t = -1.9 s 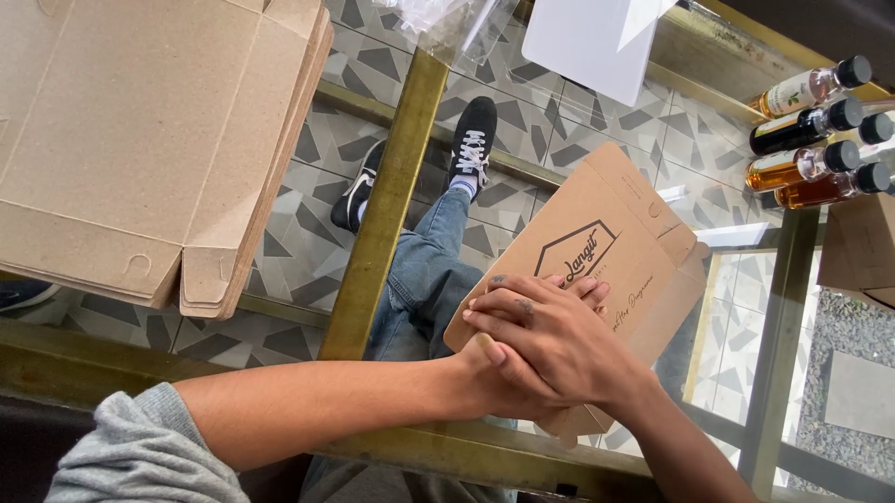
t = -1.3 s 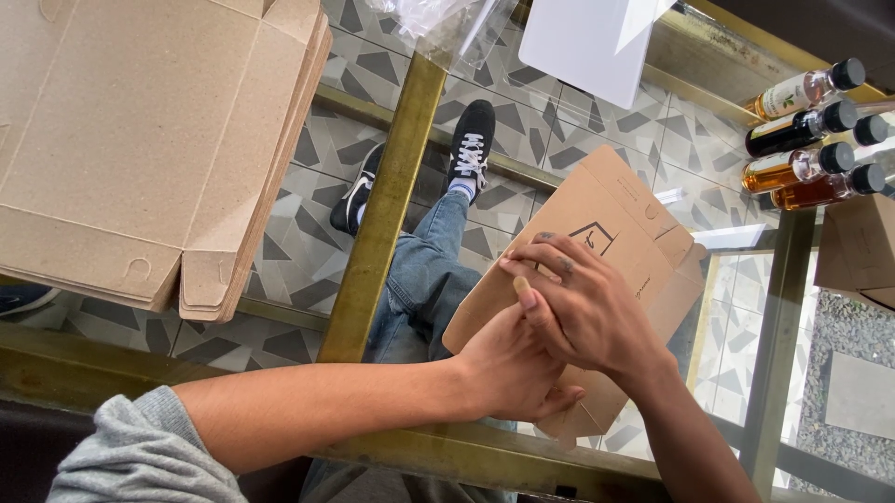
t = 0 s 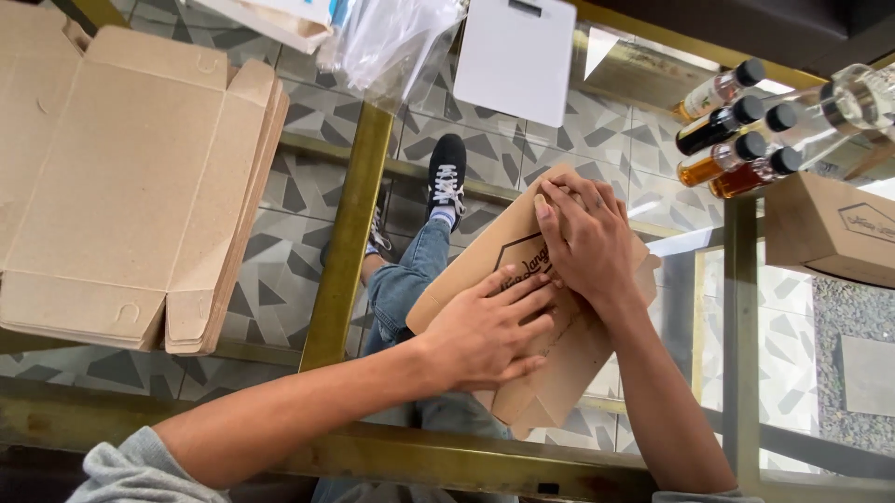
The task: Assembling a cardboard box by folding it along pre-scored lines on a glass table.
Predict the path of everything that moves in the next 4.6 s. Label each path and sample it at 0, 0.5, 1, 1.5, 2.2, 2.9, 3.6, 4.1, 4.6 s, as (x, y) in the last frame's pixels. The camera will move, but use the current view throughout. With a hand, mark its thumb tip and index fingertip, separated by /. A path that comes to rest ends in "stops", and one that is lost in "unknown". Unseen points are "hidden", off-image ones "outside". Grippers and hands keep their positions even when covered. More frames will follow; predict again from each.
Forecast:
flat cardboard box blank with printed logo: (538, 296) (502, 285) (507, 290) (507, 288) (504, 286) (506, 290) (506, 287) (504, 283) (504, 279)
left hand: (545, 365)/(549, 317) (507, 272)/(499, 254) (518, 265)/(512, 229) (526, 269)/(539, 223) (521, 265)/(507, 211) (493, 250)/(447, 200) (484, 254)/(497, 212) outside unknown
right hand: (540, 205)/(544, 185) (555, 230)/(568, 203) (551, 247)/(558, 250) (537, 261)/(549, 225) (540, 246)/(547, 218) (543, 248)/(568, 221) (535, 248)/(523, 220) (529, 247)/(555, 217) (529, 246)/(556, 216)

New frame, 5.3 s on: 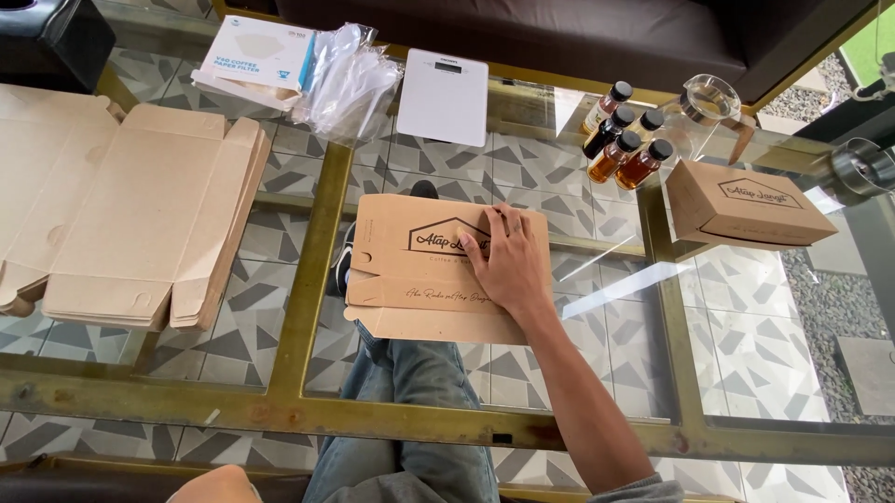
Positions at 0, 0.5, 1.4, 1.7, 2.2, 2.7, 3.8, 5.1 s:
left hand: outside/(453, 416) (468, 273)/(486, 272) (455, 259)/(446, 220) (446, 247)/(427, 212) (446, 254)/(450, 223) (459, 257)/(439, 217) (454, 251)/(447, 215) (455, 253)/(449, 215)
right hand: (462, 237)/(486, 213) (465, 246)/(479, 214) (464, 244)/(463, 221) (462, 242)/(478, 221) (459, 247)/(456, 224) (467, 246)/(465, 219) (462, 248)/(458, 218) (459, 247)/(455, 218)

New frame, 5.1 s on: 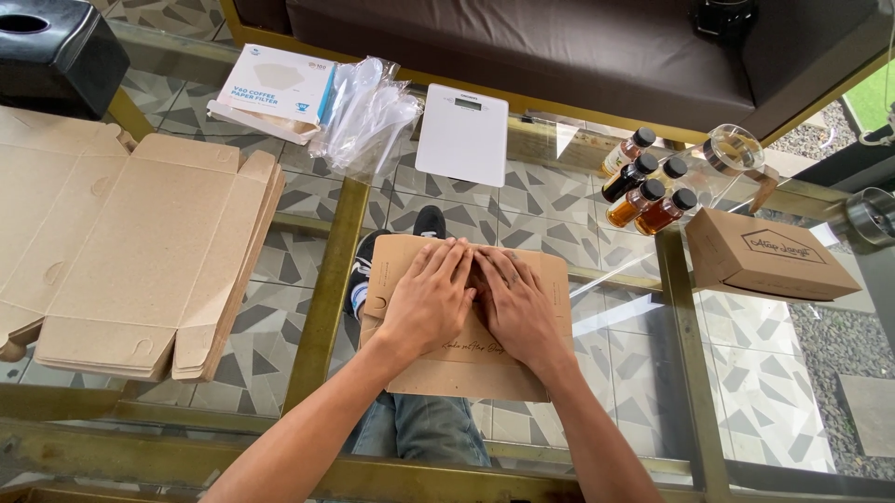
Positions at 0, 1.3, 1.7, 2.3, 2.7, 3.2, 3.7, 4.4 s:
right hand: (478, 287)/(475, 256) (483, 282)/(493, 252) (482, 284)/(493, 254) (486, 291)/(490, 258) (484, 292)/(480, 261) (482, 284)/(503, 258) (479, 284)/(520, 257) (478, 286)/(479, 257)

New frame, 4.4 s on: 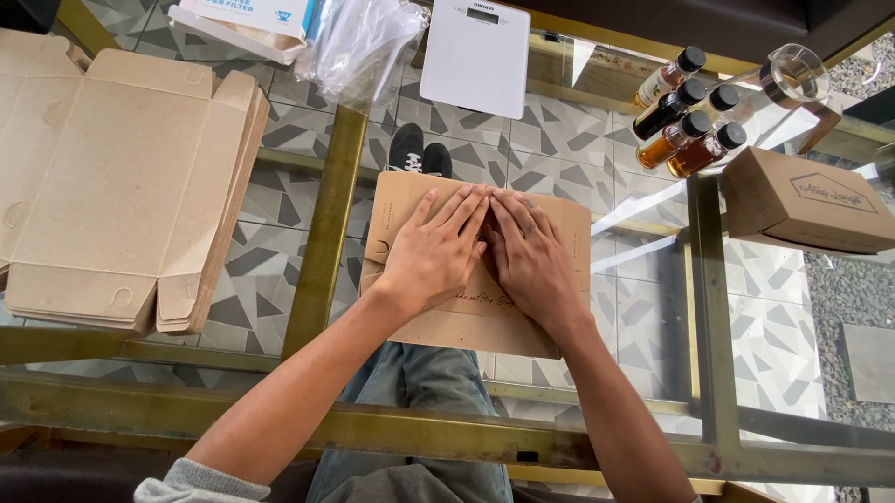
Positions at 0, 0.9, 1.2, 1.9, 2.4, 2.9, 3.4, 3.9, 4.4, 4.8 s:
left hand: (484, 247)/(488, 199) (485, 244)/(442, 184) (483, 252)/(465, 198) (482, 247)/(470, 195) (457, 219)/(433, 179) (463, 229)/(472, 195) (462, 227)/(464, 188) (460, 222)/(435, 181) (464, 226)/(466, 195) (468, 231)/(481, 200)
right hand: (487, 233)/(489, 201) (490, 232)/(533, 199) (489, 231)/(510, 200) (490, 232)/(505, 201) (489, 228)/(530, 202) (487, 231)/(497, 199) (489, 228)/(504, 199) (487, 228)/(533, 199) (492, 231)/(508, 197) (489, 237)/(494, 200)

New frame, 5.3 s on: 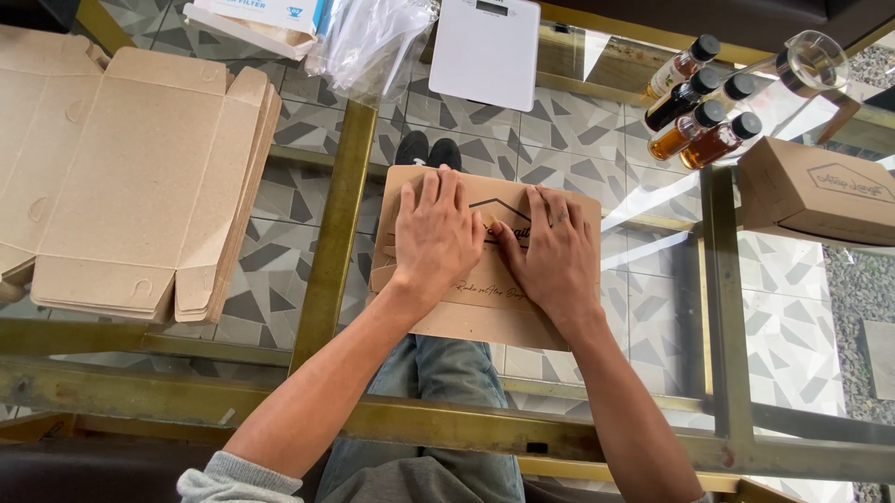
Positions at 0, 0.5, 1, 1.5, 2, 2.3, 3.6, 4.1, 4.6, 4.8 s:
flat cardboard box blank with printed logo: (487, 257) (487, 257) (484, 257) (484, 256) (481, 258) (484, 258) (488, 248) (480, 232) (470, 211) (477, 222)
left hand: (478, 216)/(456, 181) (476, 220)/(468, 183) (473, 222)/(473, 183) (476, 216)/(450, 179) (449, 204)/(431, 170) (439, 241)/(434, 173) (432, 228)/(432, 184) (408, 184)/(398, 149) (351, 124)/(345, 100) (356, 148)/(351, 106)
right hand: (495, 225)/(531, 191) (495, 226)/(522, 189) (492, 224)/(516, 190) (492, 222)/(537, 193) (510, 217)/(552, 190) (546, 202)/(575, 186) (692, 203)/(616, 174) (570, 207)/(588, 168) (566, 242)/(593, 174) (574, 222)/(601, 178)

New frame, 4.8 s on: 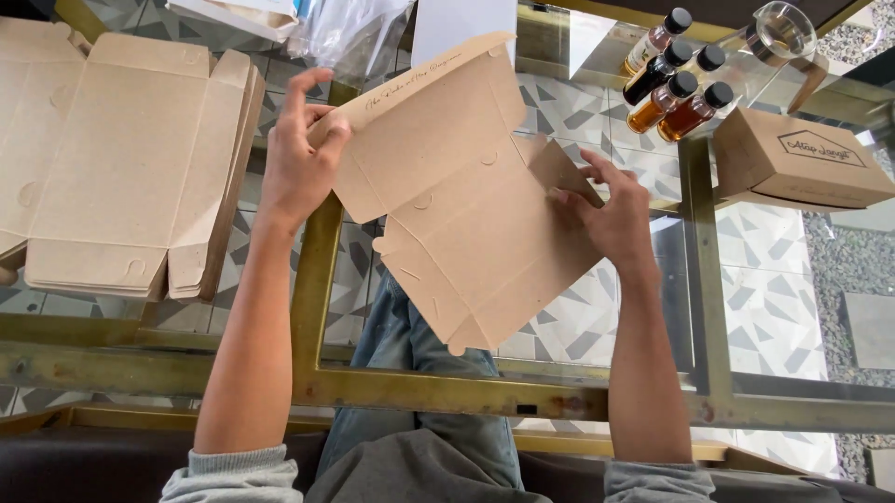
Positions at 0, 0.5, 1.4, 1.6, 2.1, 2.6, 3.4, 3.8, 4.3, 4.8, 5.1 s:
flat cardboard box blank with printed logo: (464, 196) (482, 214) (504, 254) (509, 259) (511, 273) (508, 273) (509, 280) (516, 272) (514, 270) (508, 259) (501, 257)
left hand: (343, 125)/(337, 83) (354, 187)/(357, 163) (387, 360)/(389, 310) (387, 370)/(398, 320) (369, 342)/(373, 324) (358, 339)/(379, 315) (352, 336)/(375, 315) (358, 327)/(372, 308) (366, 327)/(368, 309) (383, 333)/(377, 324) (485, 360)/(479, 329)
right hand: (558, 193)/(582, 151) (576, 191)/(579, 176) (457, 365)/(468, 318) (461, 370)/(472, 324) (465, 373)/(481, 340) (509, 355)/(509, 343) (488, 364)/(491, 357) (487, 362)/(488, 353) (513, 359)/(511, 350) (613, 338)/(658, 335) (606, 333)/(643, 332)

